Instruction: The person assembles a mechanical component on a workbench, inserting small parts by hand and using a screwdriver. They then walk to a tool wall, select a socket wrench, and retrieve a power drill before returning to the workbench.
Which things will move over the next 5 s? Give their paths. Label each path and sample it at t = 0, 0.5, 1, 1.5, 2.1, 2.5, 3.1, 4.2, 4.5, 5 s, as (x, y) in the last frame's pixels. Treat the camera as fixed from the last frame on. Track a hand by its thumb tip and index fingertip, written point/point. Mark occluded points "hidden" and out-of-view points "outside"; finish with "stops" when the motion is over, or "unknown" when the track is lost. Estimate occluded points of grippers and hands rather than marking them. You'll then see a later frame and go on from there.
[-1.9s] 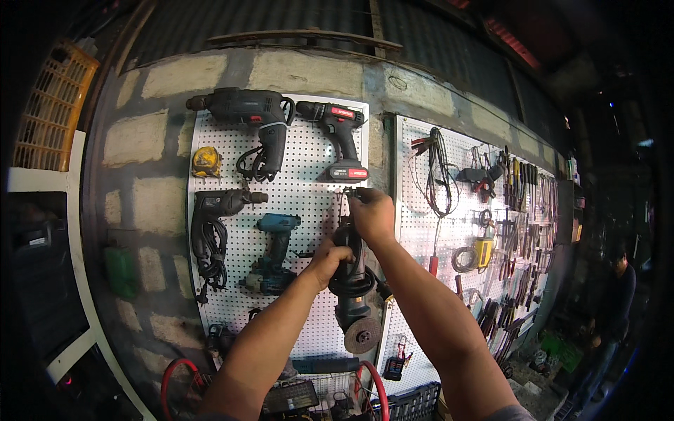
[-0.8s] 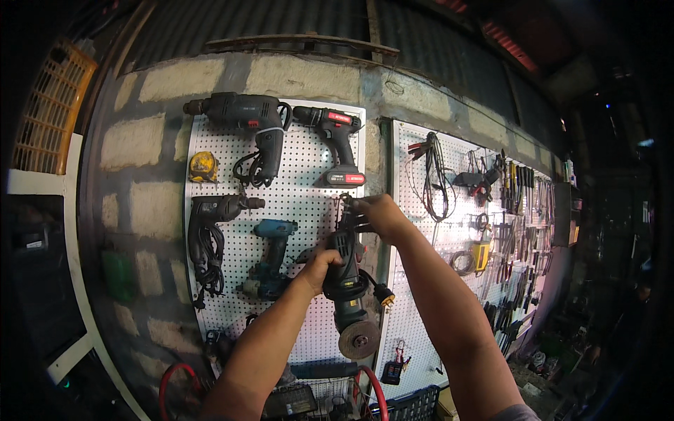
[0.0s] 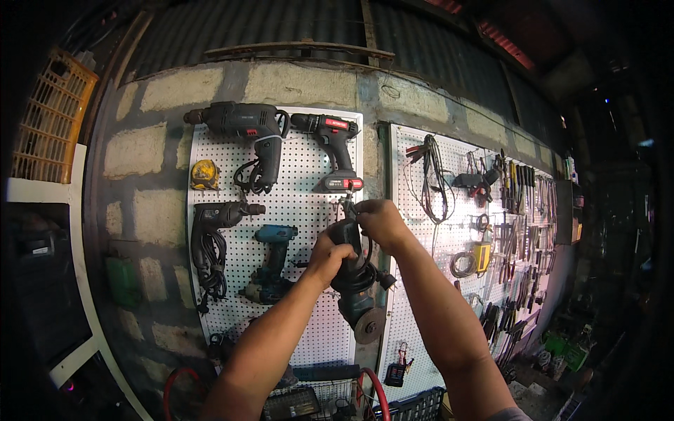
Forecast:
left hand: (351, 251)/(355, 236) (345, 238)/(350, 228) (344, 237)/(349, 233) (345, 241)/(349, 233) (352, 237)/(337, 227) (352, 229)/(335, 219) (287, 408)/(273, 392) outside outside outside
right hand: (356, 219)/(354, 213) (352, 207)/(349, 200) (350, 209)/(351, 204) (359, 223)/(359, 225) (356, 308)/(377, 282) (339, 324)/(363, 290) (409, 401)/(411, 376) outside outside outside

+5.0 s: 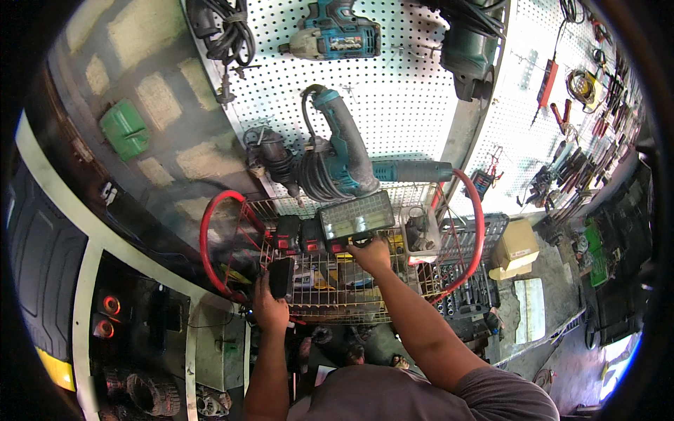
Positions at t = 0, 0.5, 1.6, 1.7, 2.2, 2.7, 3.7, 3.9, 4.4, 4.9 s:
large rectangular LED work light: (356, 218) (415, 287) (572, 337) (571, 334) (529, 336) (540, 313) (440, 294) (459, 299) (439, 318) (307, 267)
black and red battery pack: (337, 245) (337, 245) (398, 277) (434, 303) (468, 346) (484, 345) (456, 330) (452, 327) (393, 322) hidden
left hand: (276, 298)/(265, 274) (308, 326)/(299, 308) (380, 291)/(360, 258) (396, 307)/(390, 269) (447, 304)/(461, 309) (446, 311)/(478, 288) (388, 310)/(423, 298) (394, 314)/(429, 300) (369, 310)/(355, 295) (276, 301)/(263, 270)
right hand: (349, 250)/(376, 236) (420, 328)/(396, 312) (539, 360)/(527, 319) (529, 361)/(519, 317) (483, 356)/(470, 300) (489, 359)/(474, 308) (450, 329)/(468, 302) (452, 333)/(471, 301) (406, 334)/(406, 301) (320, 293)/(319, 277)

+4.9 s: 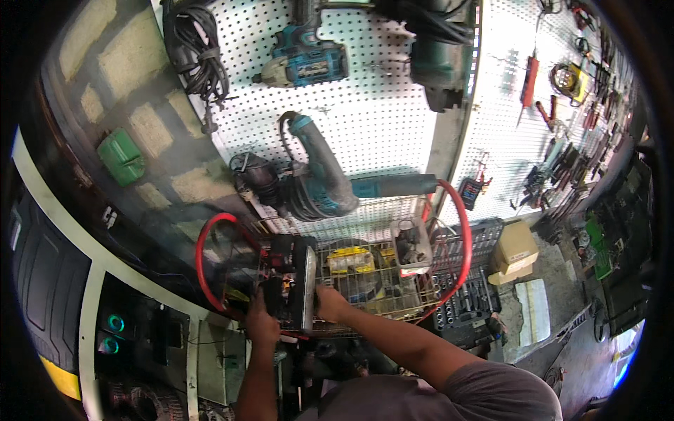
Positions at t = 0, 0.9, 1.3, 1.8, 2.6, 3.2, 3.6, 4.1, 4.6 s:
large rectangular LED work light: (302, 284) (305, 293) (297, 293) (288, 294) hidden hidden hidden hidden hidden
left hand: (273, 318)/(259, 288) (254, 325)/(246, 306) (273, 327)/(257, 302) (261, 320)/(246, 298) (428, 351)/(435, 327) (462, 355)/(478, 349) (481, 391)/(494, 390) (503, 402)/(509, 401) (519, 410)/(522, 409)
right hand: (316, 309)/(315, 293) (294, 269)/(300, 255) (313, 303)/(304, 279) (311, 325)/(308, 289) (471, 396)/(484, 383) outside outside unknown

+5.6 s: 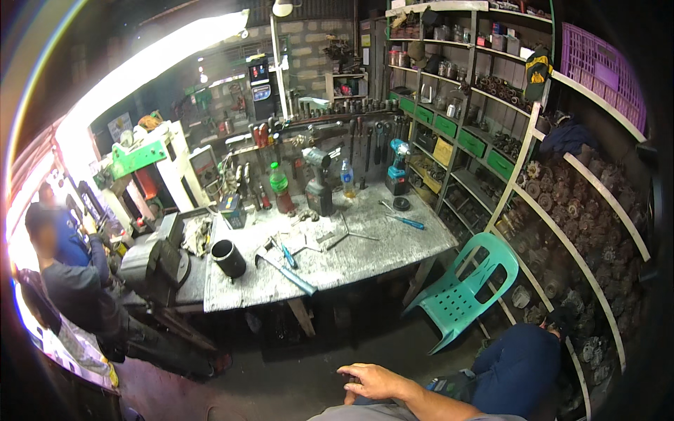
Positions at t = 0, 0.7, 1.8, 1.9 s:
right hand: (344, 387)/(339, 371) (363, 297)/(361, 284) (398, 221)/(400, 214) (398, 221)/(402, 216)

